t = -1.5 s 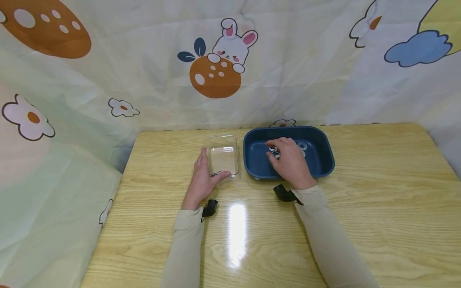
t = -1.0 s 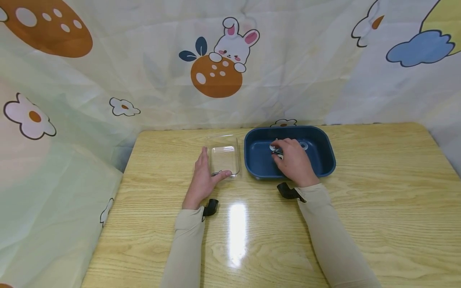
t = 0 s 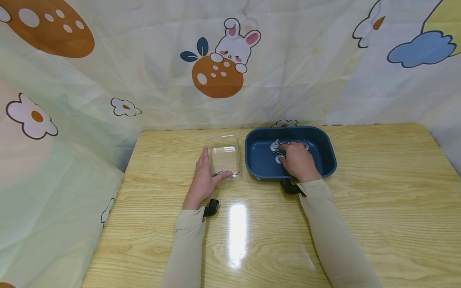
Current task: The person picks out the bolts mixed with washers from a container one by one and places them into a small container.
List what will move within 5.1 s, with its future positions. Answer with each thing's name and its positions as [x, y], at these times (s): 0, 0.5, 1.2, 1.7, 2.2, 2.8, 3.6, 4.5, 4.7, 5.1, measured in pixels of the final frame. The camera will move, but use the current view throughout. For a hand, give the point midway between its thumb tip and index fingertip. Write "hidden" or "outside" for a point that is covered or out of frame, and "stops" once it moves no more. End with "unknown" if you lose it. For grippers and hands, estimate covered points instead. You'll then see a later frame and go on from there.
small silver bolt: [282, 154] [282, 154] [282, 155] [282, 152] [281, 149] [279, 148] [265, 151] [244, 154] [242, 155] [234, 159]
right hand: [282, 153] [283, 155] [286, 155] [286, 153] [284, 149] [281, 149] [269, 152] [247, 155] [245, 157] [238, 160]

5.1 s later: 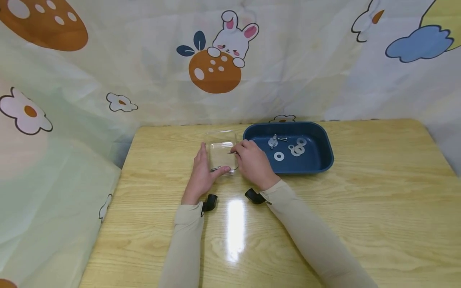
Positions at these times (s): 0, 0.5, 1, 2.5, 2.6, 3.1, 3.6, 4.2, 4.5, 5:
small silver bolt: [231, 153] [225, 156] [222, 160] [226, 165] stops
right hand: [235, 153] [228, 156] [225, 161] [239, 148] [241, 148] [254, 148] [265, 147] [273, 147] stops

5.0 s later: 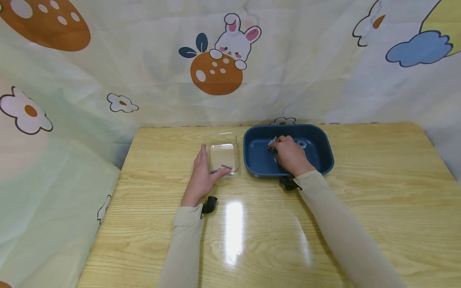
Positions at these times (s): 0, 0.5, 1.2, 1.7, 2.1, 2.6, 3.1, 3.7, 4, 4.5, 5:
small silver bolt: [274, 150] [274, 149] [275, 150] [275, 149] [274, 148] [267, 146] [262, 143] [252, 147] [246, 149] [238, 151] [233, 155]
right hand: [275, 151] [278, 149] [278, 151] [279, 149] [276, 147] [270, 146] [264, 144] [254, 147] [248, 150] [240, 152] [235, 155]

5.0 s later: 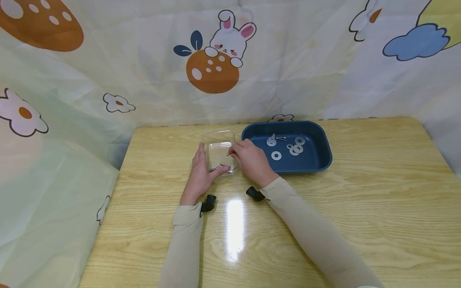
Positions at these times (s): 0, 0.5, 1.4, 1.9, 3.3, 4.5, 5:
small silver bolt: [230, 154] [228, 157] [226, 164] stops
right hand: [232, 154] [229, 157] [228, 157] [235, 152] [270, 143] [281, 141] [282, 142]

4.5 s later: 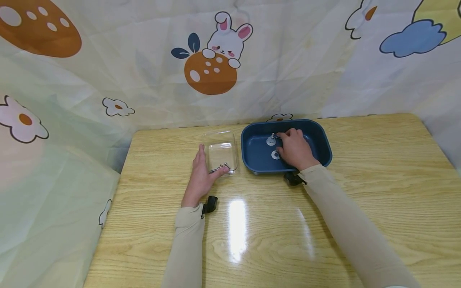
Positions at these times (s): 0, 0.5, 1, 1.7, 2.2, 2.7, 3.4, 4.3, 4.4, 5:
small silver bolt: hidden hidden [280, 141] [280, 143] [278, 139] [272, 138] [258, 142] [238, 147] [236, 148] [228, 151]
right hand: [280, 141] [281, 142] [283, 144] [283, 141] [282, 139] [276, 139] [261, 143] [241, 149] [240, 149] [232, 153]

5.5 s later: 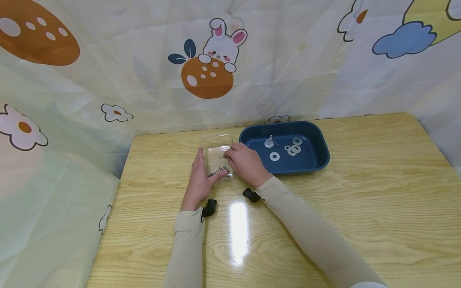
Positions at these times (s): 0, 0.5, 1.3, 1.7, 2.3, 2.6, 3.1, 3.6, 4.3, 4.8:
small silver bolt: [223, 158] [223, 161] [225, 167] stops
right hand: [227, 158] [228, 159] [232, 156] [238, 153] [250, 149] [255, 147] [266, 144] [274, 143] [275, 148] [281, 151]

